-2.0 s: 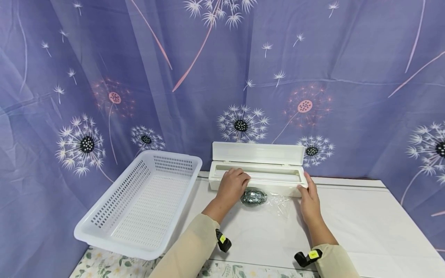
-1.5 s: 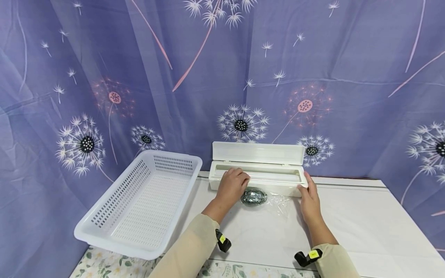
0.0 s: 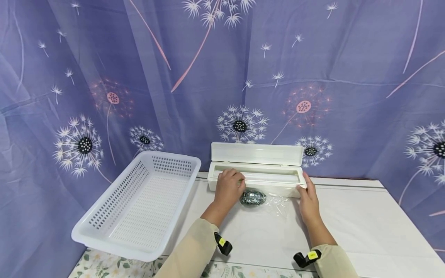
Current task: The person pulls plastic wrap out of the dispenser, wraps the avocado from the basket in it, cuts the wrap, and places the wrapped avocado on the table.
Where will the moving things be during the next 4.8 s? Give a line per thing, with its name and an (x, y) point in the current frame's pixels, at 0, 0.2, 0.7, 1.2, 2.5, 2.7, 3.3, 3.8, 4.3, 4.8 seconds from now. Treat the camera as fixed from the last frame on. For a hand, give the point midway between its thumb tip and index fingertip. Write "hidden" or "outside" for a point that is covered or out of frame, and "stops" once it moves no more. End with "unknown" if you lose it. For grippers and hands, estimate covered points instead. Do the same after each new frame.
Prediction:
left hand: (246, 179) (245, 179) (244, 180) (243, 180) (241, 179) (241, 179) (240, 179) stops

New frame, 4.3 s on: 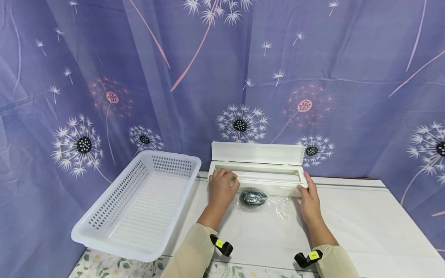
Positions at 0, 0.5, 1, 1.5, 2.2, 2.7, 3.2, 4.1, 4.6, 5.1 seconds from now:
small green slide cutter: (232, 181) (232, 181) (232, 181) (231, 180) (230, 180) (230, 180) (229, 180) (227, 179) (224, 177) (223, 178)
left hand: (238, 178) (237, 178) (237, 178) (236, 178) (235, 178) (234, 178) (234, 178) (232, 177) (229, 177) (227, 177)

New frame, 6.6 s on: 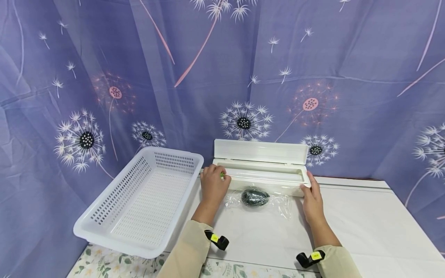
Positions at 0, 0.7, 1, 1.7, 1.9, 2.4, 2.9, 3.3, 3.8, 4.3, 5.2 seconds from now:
left hand: (226, 176) (225, 176) (225, 176) (220, 174) (220, 174) (220, 174) (221, 173) (225, 169) (235, 169) (252, 186) (255, 197)

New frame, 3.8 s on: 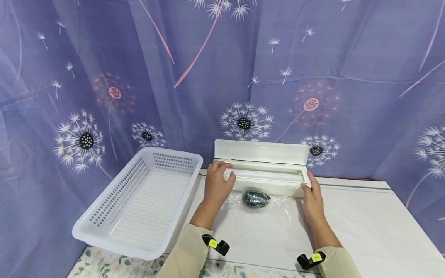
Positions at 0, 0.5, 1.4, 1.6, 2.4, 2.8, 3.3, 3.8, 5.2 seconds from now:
clear plastic wrap sheet: (272, 203) (272, 203) (272, 204) (272, 204) (264, 201) (263, 200) (262, 199) (261, 198) (259, 197)
left hand: (236, 170) (252, 187) (256, 198) (255, 199) (255, 198) (254, 197) (254, 196) (254, 195) (251, 193)

